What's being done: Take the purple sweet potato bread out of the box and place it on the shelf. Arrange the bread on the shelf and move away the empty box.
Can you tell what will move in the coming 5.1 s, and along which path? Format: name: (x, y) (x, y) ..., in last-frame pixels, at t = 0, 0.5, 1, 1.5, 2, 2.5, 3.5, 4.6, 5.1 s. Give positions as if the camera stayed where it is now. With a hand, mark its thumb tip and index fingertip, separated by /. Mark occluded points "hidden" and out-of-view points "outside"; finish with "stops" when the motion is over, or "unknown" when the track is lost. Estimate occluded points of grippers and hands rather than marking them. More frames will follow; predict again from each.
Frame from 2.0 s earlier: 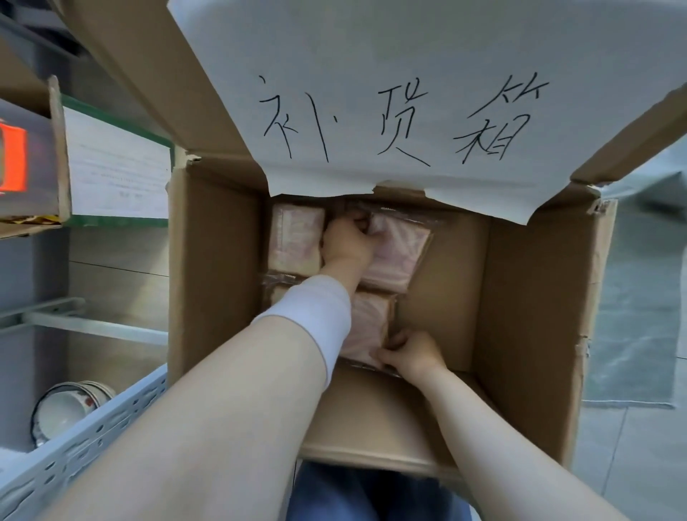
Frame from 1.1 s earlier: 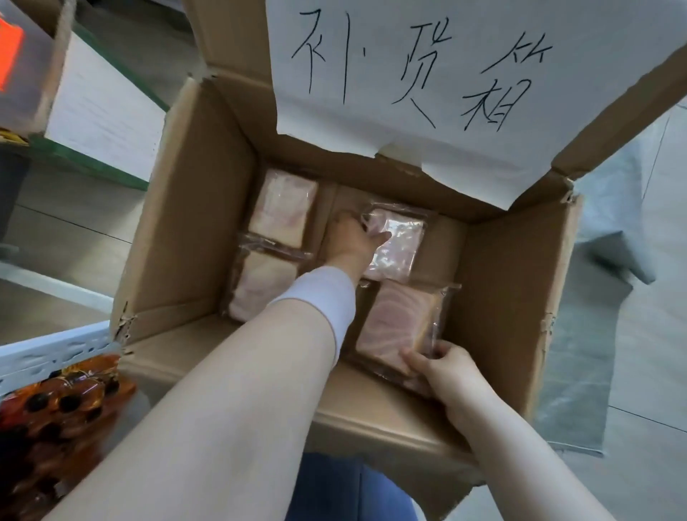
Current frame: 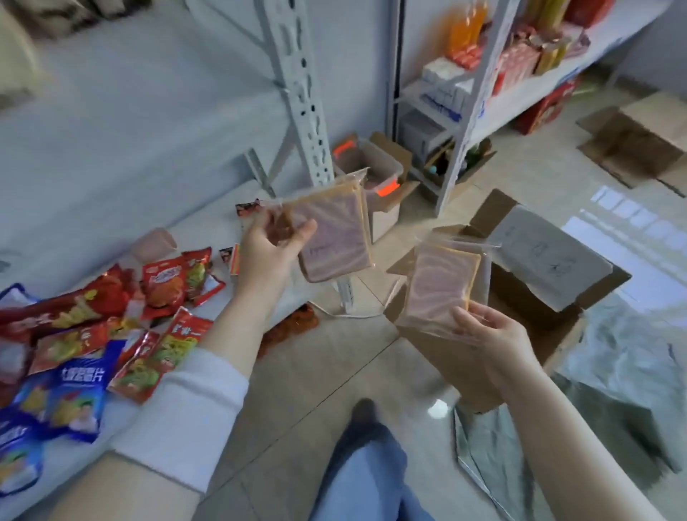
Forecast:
wrapped purple swirl bread: (331, 231) outside outside outside outside stops
wrapped purple swirl bread: (440, 285) outside outside outside outside stops
wrapped purple swirl bread: (453, 277) (453, 277) (453, 277) (453, 277) (453, 277) (453, 277) (457, 279) (466, 232) (184, 115)
wrapped purple swirl bread: (432, 295) (432, 295) (432, 295) (432, 295) (432, 295) (432, 295) (437, 305) (504, 296) (354, 163)
left hand: (315, 220)/(301, 221) outside outside outside outside (403, 227)/(416, 201) (463, 273)/(454, 261) (464, 228)/(454, 217) (145, 92)/(110, 74)
right hand: (452, 308)/(454, 301) outside outside outside outside (519, 295)/(528, 260) (433, 305)/(444, 318) (507, 308)/(513, 310) (366, 188)/(372, 180)

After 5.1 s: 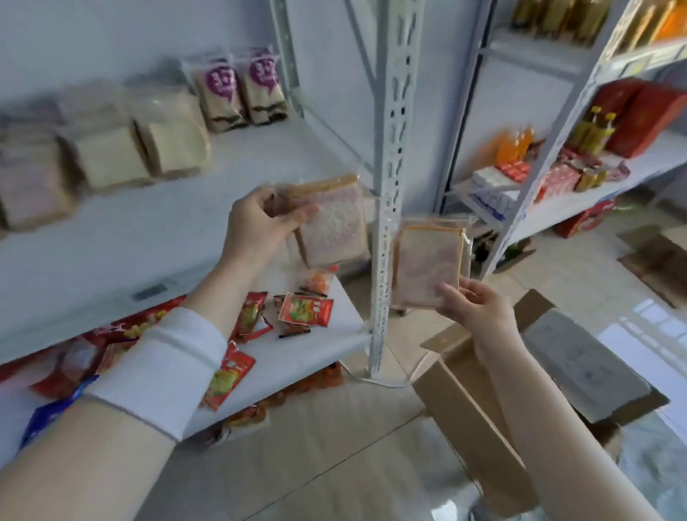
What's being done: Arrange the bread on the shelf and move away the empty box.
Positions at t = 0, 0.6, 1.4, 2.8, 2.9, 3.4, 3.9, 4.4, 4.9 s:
wrapped purple swirl bread: (331, 222) outside outside outside outside outside outside outside outside
wrapped purple swirl bread: (429, 264) (32, 234) (39, 205) stops
left hand: (314, 208)/(300, 198) outside outside outside outside outside outside outside outside
right hand: (438, 285)/(441, 279) (39, 245)/(64, 236) outside outside/(6, 160) outside outside/(7, 160) outside/(0, 154) outside/(8, 154) outside

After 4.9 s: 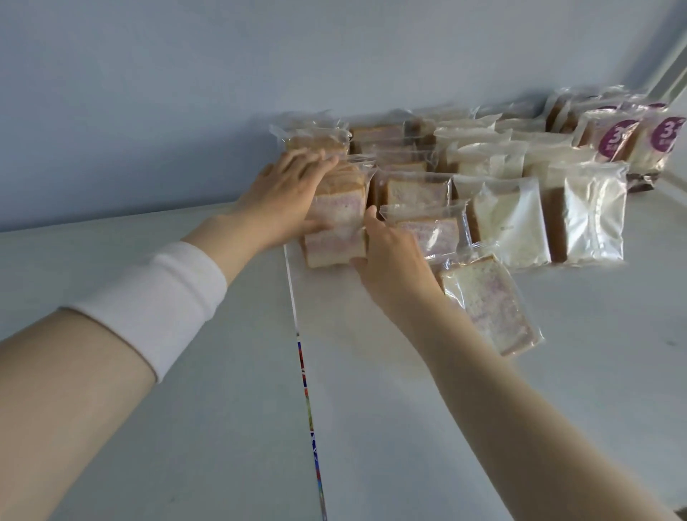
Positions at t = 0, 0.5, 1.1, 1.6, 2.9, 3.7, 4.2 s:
wrapped purple swirl bread: (432, 238) (430, 248) (429, 225) (424, 210) (423, 182) (420, 179) (414, 180)
wrapped purple swirl bread: (335, 226) (349, 228) (349, 228) (349, 228) (349, 228) (349, 228) (356, 300)
wrapped purple swirl bread: (492, 306) (479, 310) (460, 274) (448, 256) (427, 230) (425, 226) (432, 227)
left hand: (332, 222)/(334, 149) (409, 230)/(398, 199) (394, 200)/(400, 186) (427, 173)/(416, 172) (425, 211)/(433, 155) (429, 217)/(426, 142) (316, 282)/(278, 275)
right hand: (359, 248)/(369, 198) (467, 322)/(497, 253) (442, 291)/(474, 246) (428, 276)/(457, 231) (433, 254)/(463, 214) (438, 245)/(456, 209) (386, 293)/(394, 278)

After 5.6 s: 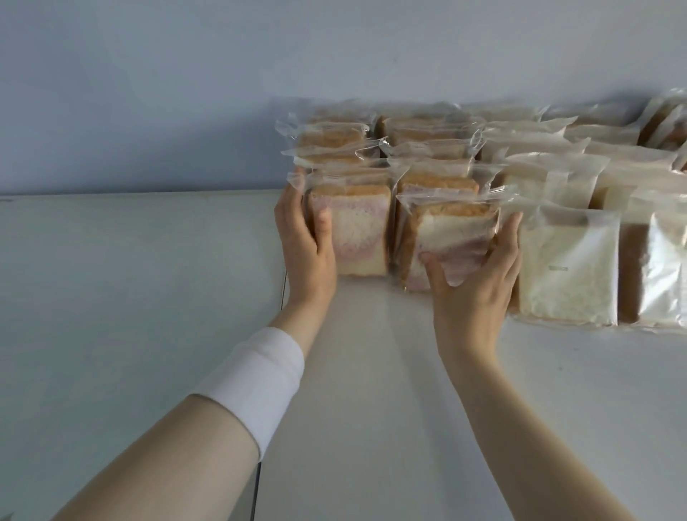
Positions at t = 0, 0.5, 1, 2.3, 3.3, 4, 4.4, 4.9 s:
wrapped purple swirl bread: (349, 178) (343, 177) (366, 184) hidden hidden hidden hidden hidden
wrapped purple swirl bread: (350, 230) (344, 231) (369, 236) stops
wrapped purple swirl bread: (451, 243) (448, 245) (468, 239) stops
wrapped white bread: (567, 266) (567, 266) (567, 271) (549, 227) (546, 238) stops
wrapped white bread: (657, 266) (657, 266) (657, 266) (657, 266) (658, 240) (644, 229) (649, 230) (654, 227)
left hand: (321, 202)/(302, 176) (323, 217)/(288, 189) (565, 256)/(563, 181) (532, 219)/(544, 152) (649, 246)/(674, 161) (639, 225)/(649, 157) (636, 223)/(651, 156) (633, 222)/(651, 151)
right hand: (424, 253)/(517, 213) (422, 256)/(507, 208) (558, 315)/(610, 239) (575, 261)/(617, 196) (667, 274)/outside (628, 262)/(649, 244) (628, 268)/(651, 249) (637, 260)/(650, 225)

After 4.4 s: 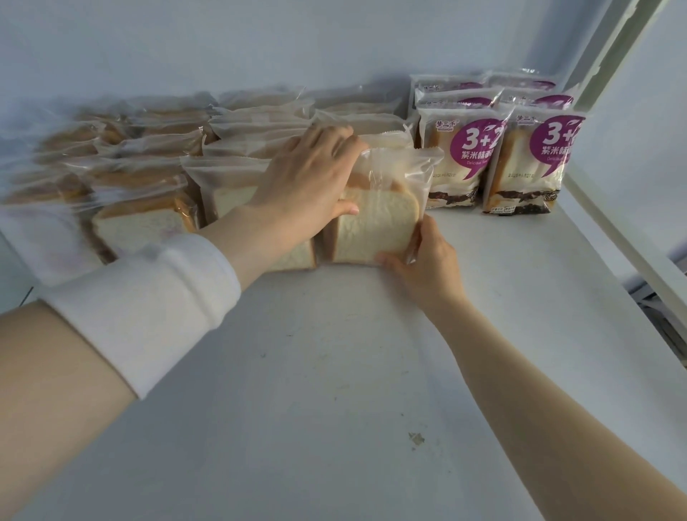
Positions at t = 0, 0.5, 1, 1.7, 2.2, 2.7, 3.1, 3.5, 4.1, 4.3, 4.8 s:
purple-label 3+2 bread pack: (459, 157) (459, 157) (463, 162) (454, 158) (456, 159) (446, 159) (440, 161) (445, 159) (439, 163) (431, 169) (439, 163)
purple-label 3+2 bread pack: (534, 162) (534, 162) (531, 163) (523, 161) (522, 161) (510, 165) (500, 170) (500, 170) (495, 170) (492, 167) (501, 163)
left hand: (355, 207)/(357, 140) (351, 206)/(352, 135) (470, 158)/(459, 84) (454, 161)/(469, 80) (464, 159)/(470, 87) (469, 159)/(471, 78) (500, 149)/(508, 74) (526, 149)/(525, 73) (502, 172)/(529, 88) (475, 173)/(521, 89) (449, 166)/(473, 70)
right hand: (378, 251)/(406, 230) (380, 242)/(405, 207) (522, 172)/(578, 125) (486, 195)/(533, 138) (456, 189)/(523, 158) (488, 187)/(557, 148) (500, 176)/(508, 132) (509, 191)/(530, 132) (498, 203)/(530, 146) (486, 195)/(530, 140) (467, 196)/(561, 149)

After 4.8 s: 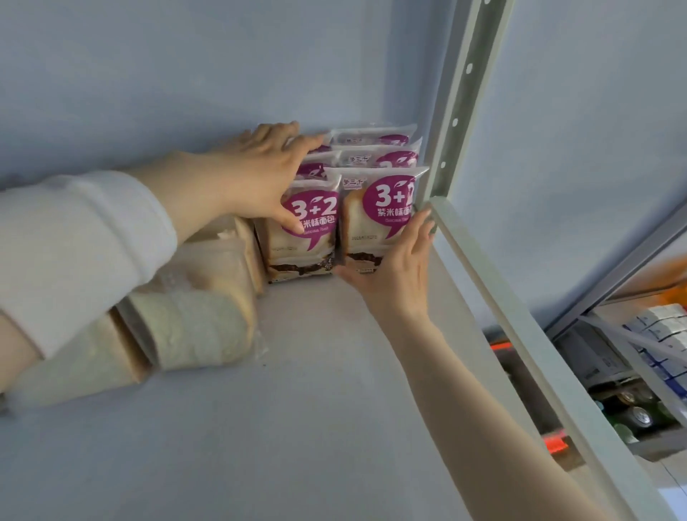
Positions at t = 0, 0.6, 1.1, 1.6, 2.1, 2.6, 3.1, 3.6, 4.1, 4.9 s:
left hand: (304, 234)/(319, 130) (310, 228)/(311, 134) (253, 248)/(237, 169) outside/(126, 518) unknown
right hand: (333, 262)/(425, 205) (324, 257)/(418, 203) (341, 287)/(394, 187) outside unknown

